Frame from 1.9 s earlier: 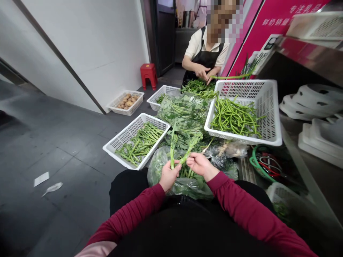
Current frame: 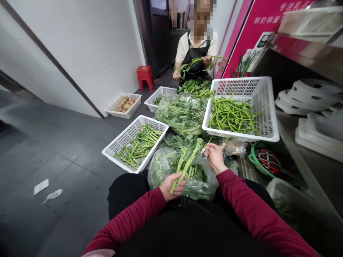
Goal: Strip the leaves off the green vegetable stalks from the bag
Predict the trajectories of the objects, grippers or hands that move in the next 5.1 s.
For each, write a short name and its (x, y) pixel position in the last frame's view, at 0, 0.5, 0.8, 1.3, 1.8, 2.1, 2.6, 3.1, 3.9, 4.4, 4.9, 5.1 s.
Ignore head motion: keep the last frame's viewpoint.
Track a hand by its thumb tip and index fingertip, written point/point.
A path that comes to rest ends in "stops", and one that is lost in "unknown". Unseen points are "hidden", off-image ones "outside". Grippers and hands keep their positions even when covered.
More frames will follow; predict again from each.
thick green vegetable stalk: (188, 163) (185, 167) (187, 168) (189, 162) (138, 147) (144, 140) hidden hidden hidden hidden hidden hidden
slender green vegetable stalk: (181, 162) (181, 164) (179, 164) (175, 162) (149, 145) (151, 149) (190, 164) (191, 164) (185, 167) (185, 166) (187, 169) (188, 167)
left hand: (181, 171)/(185, 177) (181, 173)/(184, 180) (182, 174)/(183, 179) (181, 171)/(179, 175) (149, 152)/(150, 154) (157, 153)/(157, 154) (187, 174)/(187, 176) (188, 173)/(188, 175) (185, 170)/(187, 175) (182, 169)/(186, 177) (183, 172)/(186, 182) (182, 168)/(183, 176)
right hand: (203, 147)/(204, 146) (197, 151)/(198, 150) (191, 160)/(191, 157) (199, 151)/(202, 151) (190, 166)/(191, 164) (194, 168)/(194, 165) (199, 158)/(199, 161) unknown

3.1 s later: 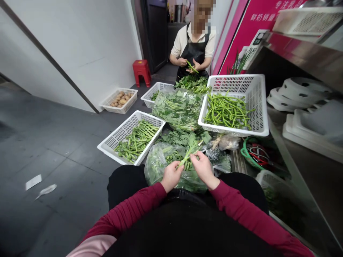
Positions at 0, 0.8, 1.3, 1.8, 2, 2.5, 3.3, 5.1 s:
slender green vegetable stalk: (187, 156) (181, 159) (181, 158) (183, 161) (184, 159) (177, 148) (165, 151) hidden
clear plastic bag of greens: (177, 169) (177, 169) (177, 169) (177, 169) (177, 169) (177, 169) (177, 169) (181, 161)
left hand: (184, 165)/(184, 167) (180, 162)/(183, 167) (178, 161)/(182, 169) (179, 164)/(181, 172) (178, 160)/(179, 167) (175, 157)/(174, 161) (170, 162)/(169, 165) (188, 161)/(187, 160)

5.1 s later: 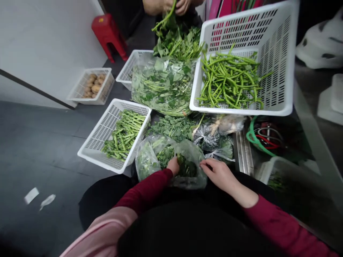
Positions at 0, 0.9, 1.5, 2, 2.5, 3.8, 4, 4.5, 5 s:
long green vegetable stalk: hidden (175, 226) (164, 210) (167, 211) (169, 218) (177, 213) (169, 212) (164, 219) (183, 240)
bunch of leafy green stalks: hidden (177, 180) (148, 183) (167, 194) (142, 195) (140, 204) (135, 198) (132, 193) (142, 203)
clear plastic bag of greens: (171, 163) (168, 173) stops
left hand: (180, 161)/(179, 160) (166, 219)/(169, 198) (160, 218)/(165, 210) (164, 225)/(158, 207) (166, 228)/(162, 218) (161, 246)/(163, 233) (152, 233)/(157, 224) (148, 230)/(152, 222) outside/(153, 238)
right hand: (202, 165)/(200, 168) (169, 191)/(171, 187) unknown

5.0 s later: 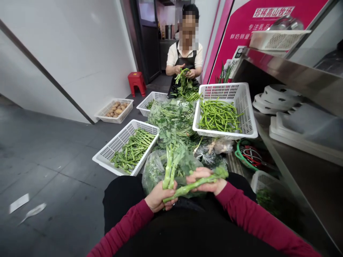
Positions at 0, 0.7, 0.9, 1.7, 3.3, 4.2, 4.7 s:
long green vegetable stalk: (194, 186) (160, 151) (160, 151) hidden hidden hidden hidden
bunch of leafy green stalks: (170, 164) (142, 149) (143, 149) (131, 153) (161, 155) (170, 154) (164, 149)
left hand: (176, 191)/(174, 189) (157, 161)/(155, 163) (157, 161)/(155, 163) (144, 157)/(145, 160) (173, 162)/(171, 165) (171, 165)/(171, 162) (173, 160)/(171, 159)
right hand: (191, 179)/(194, 181) (180, 141)/(181, 145) (176, 141)/(177, 146) (181, 162)/(180, 162) (172, 182)/(172, 181) (177, 147)/(180, 155) (183, 139)/(185, 143)

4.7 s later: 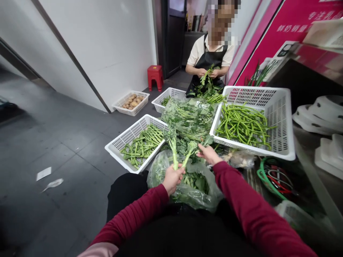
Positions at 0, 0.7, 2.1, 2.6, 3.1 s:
bunch of leafy green stalks: (176, 154) (185, 165) (191, 161) (197, 167) (197, 162)
left hand: (185, 169)/(182, 167) (188, 186)/(187, 185) (180, 179)/(182, 168) (194, 188)/(191, 168) (193, 177)/(187, 163)
right hand: (199, 146)/(200, 150) (189, 165)/(188, 167) (202, 155)/(199, 161) (206, 155)/(202, 159) (196, 176)/(196, 175)

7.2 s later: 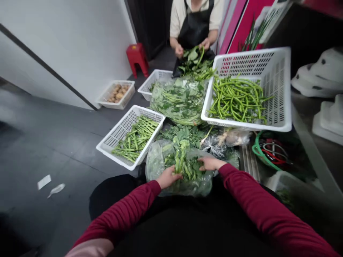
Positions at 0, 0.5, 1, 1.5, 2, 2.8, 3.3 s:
pair of leafy green stalks: (180, 158) (175, 158) (170, 155) (172, 146) (174, 148) (168, 145) (170, 154)
left hand: (181, 175)/(182, 177) (177, 166)/(178, 157) (171, 162)/(173, 156) (174, 159)/(173, 151) unknown
right hand: (199, 168)/(195, 159) (183, 139)/(187, 141) (180, 138)/(184, 142) (189, 139)/(191, 137) (181, 145)/(181, 146) (184, 125)/(184, 130) (186, 134)/(185, 130)

